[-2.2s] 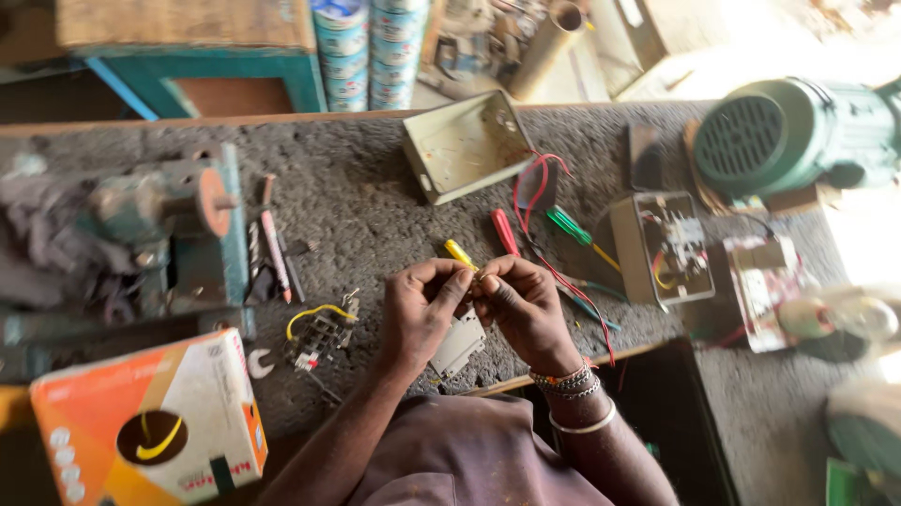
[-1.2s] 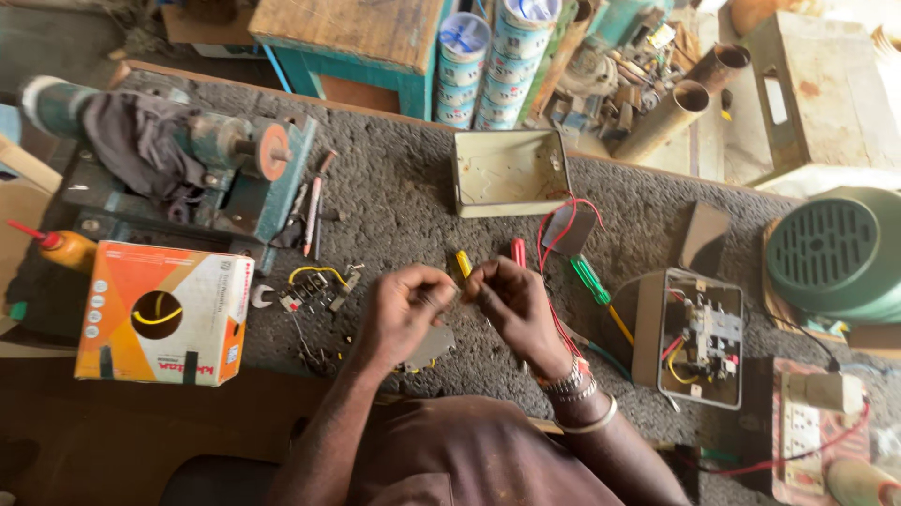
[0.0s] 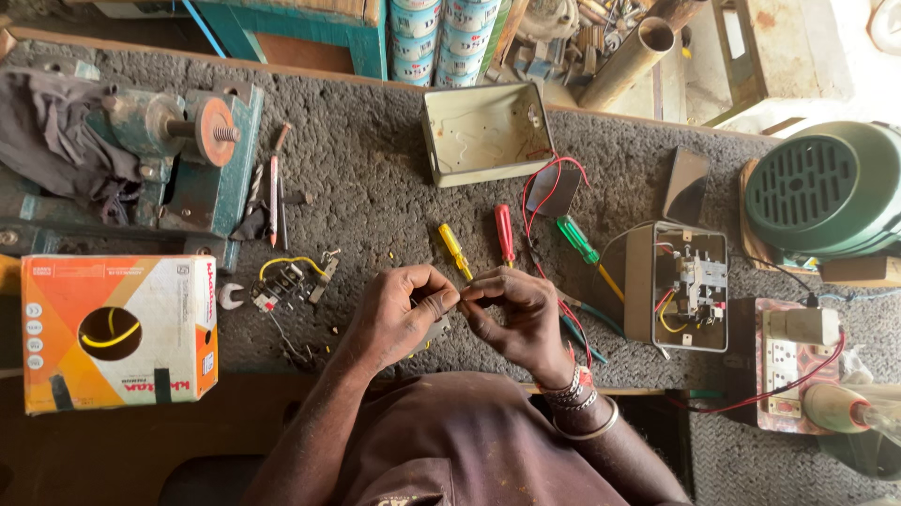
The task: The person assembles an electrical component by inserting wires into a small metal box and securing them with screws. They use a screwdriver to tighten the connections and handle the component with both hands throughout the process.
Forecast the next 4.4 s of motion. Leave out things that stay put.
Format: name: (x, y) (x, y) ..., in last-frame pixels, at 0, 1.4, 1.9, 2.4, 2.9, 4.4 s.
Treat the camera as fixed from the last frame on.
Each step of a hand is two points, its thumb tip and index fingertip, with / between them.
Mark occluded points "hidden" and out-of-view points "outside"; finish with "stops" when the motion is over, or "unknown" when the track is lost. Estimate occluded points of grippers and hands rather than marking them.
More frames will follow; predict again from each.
grey electrical switch block: (434, 332) (427, 298) stops
small brass screw: (460, 297) (443, 278) hidden hidden hidden hidden
left hand: (456, 295)/(451, 299) (435, 327)/(421, 260) (434, 324)/(416, 257) stops
right hand: (465, 308)/(467, 299) (450, 280)/(446, 271) (446, 284)/(442, 269) (442, 280)/(452, 272) (445, 287)/(450, 268) (439, 282)/(447, 267)

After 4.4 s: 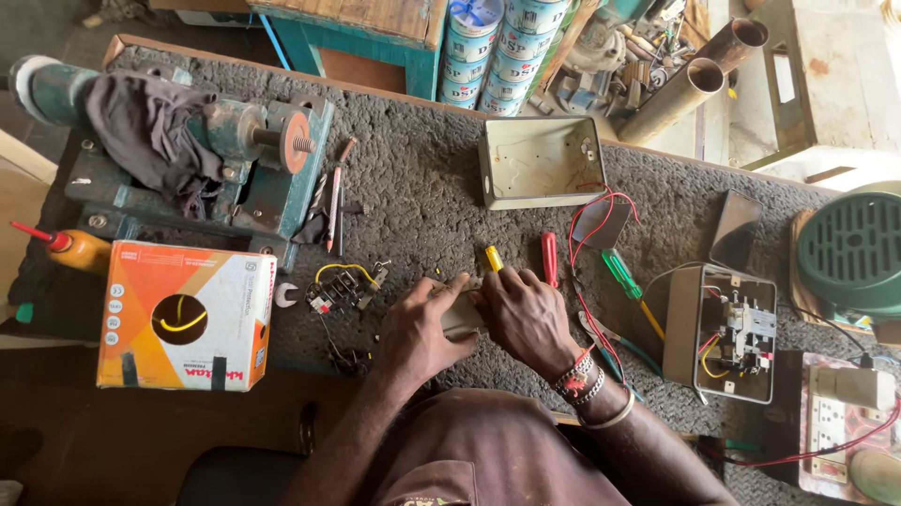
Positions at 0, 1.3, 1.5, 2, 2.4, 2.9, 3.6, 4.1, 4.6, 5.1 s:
grey electrical switch block: (462, 312) (472, 306) (490, 300) (516, 299) (527, 288) (499, 278) (453, 286) stops
small brass screw: hidden hidden hidden hidden hidden (498, 297) (467, 292) (472, 295) (468, 294) (465, 301)
left hand: (473, 340)/(460, 272) (470, 338)/(459, 269) (474, 344)/(464, 274) (479, 344)/(467, 279) (477, 312)/(458, 267) (476, 306)/(476, 289) (466, 295)/(459, 283) (467, 305)/(461, 296) (463, 299)/(459, 288) (458, 301)/(457, 298)
right hand: (483, 302)/(492, 289) (492, 291)/(502, 291) (533, 274)/(533, 270) (524, 321)/(517, 316) (493, 334)/(491, 323) (498, 303)/(506, 296) (476, 303)/(472, 289) (480, 298)/(483, 287) (477, 311)/(478, 284) (468, 309)/(471, 298)

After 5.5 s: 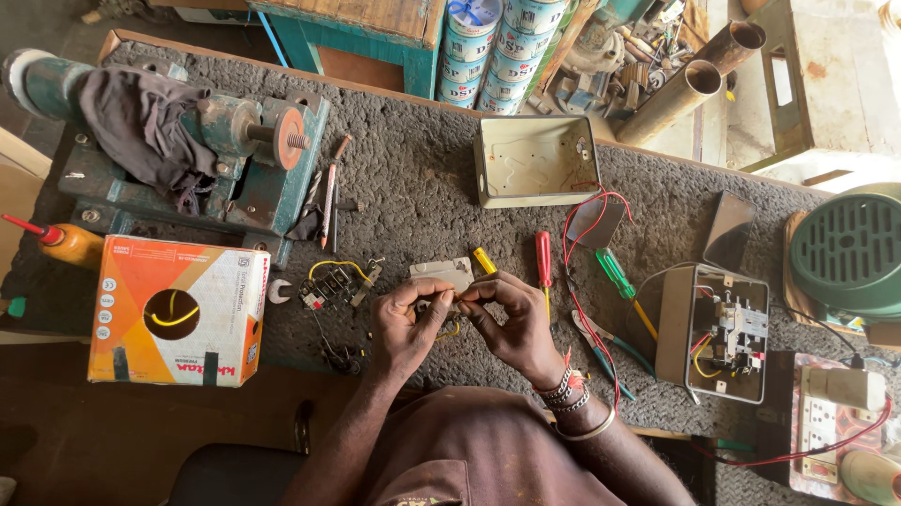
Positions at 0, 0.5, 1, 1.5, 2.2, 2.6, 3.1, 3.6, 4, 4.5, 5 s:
grey electrical switch block: (442, 275) (442, 275) (442, 275) (442, 275) (442, 275) (412, 317) (383, 324) (387, 317) (390, 322) (390, 319) (417, 302)
left hand: (446, 296)/(450, 288) (452, 305)/(452, 297) (464, 318)/(460, 309) (464, 322)/(463, 309) (445, 306)/(435, 288) (461, 338)/(417, 274) (457, 339)/(410, 275) stops
right hand: (463, 307)/(470, 299) (464, 308)/(471, 300) (475, 315)/(473, 306) (469, 328)/(466, 307) (466, 311)/(467, 300) (451, 320)/(448, 307) (428, 331)/(427, 326) (431, 325)/(433, 328) (429, 330)/(428, 325) (432, 338)/(432, 327) (435, 337)/(424, 322)

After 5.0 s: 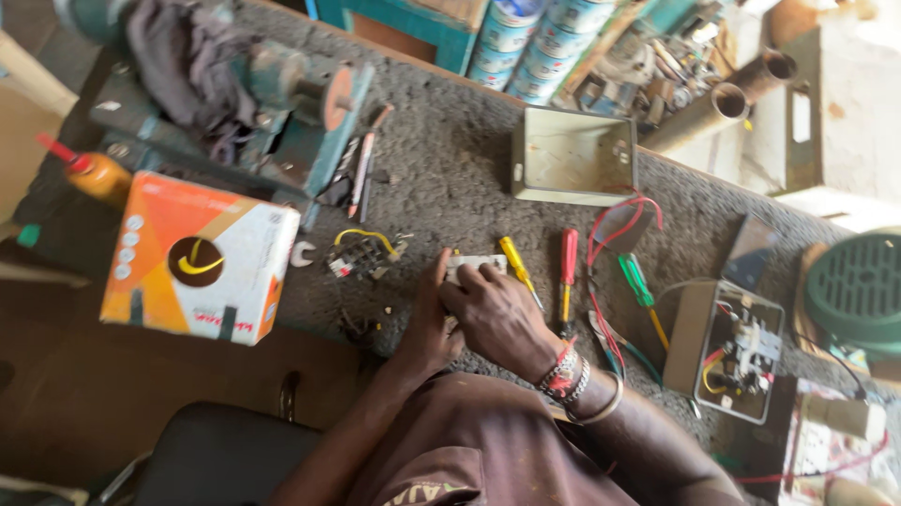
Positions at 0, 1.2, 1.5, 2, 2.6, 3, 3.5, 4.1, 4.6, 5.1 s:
yellow screwdriver: (518, 267) (518, 267) (518, 267) (518, 267) (518, 267) (518, 267) (518, 267) (518, 267) (512, 250) (561, 254)
red-handled screwdriver: (567, 274) (567, 274) (567, 274) (567, 274) (567, 274) (567, 274) (573, 257) (593, 234) stops
left hand: (472, 318)/(443, 253) (466, 317)/(442, 255) (469, 319)/(438, 253) (465, 319)/(447, 255) (471, 318)/(443, 248) (480, 315)/(442, 245) (497, 307)/(482, 270) (503, 309)/(487, 276) (503, 314)/(486, 269) (506, 317)/(489, 274)
right hand: (459, 315)/(450, 299) (458, 314)/(455, 296) (456, 309)/(462, 303) (464, 314)/(454, 294) (459, 307)/(468, 296) (465, 309)/(467, 297) (548, 262)/(580, 223) (563, 243)/(583, 185) (515, 270)/(517, 234) (556, 258)/(580, 225)

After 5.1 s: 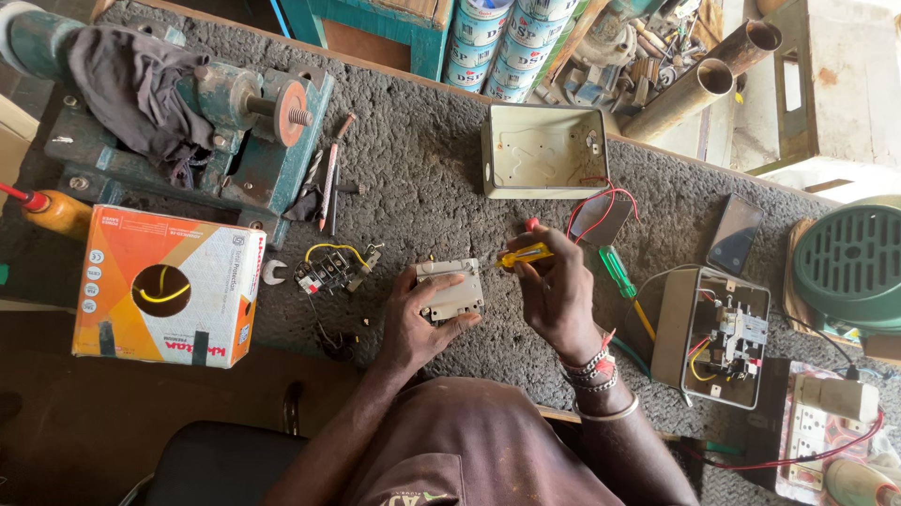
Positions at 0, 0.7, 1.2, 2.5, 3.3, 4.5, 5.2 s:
yellow screwdriver: (524, 256) (504, 268) hidden (494, 264) (466, 300) (449, 297) (448, 303)
right hand: (520, 260)/(540, 226) (510, 277)/(507, 249) (513, 293)/(491, 278) (491, 271)/(513, 251) (463, 312)/(471, 280) (447, 319)/(465, 286) (435, 322)/(465, 294)

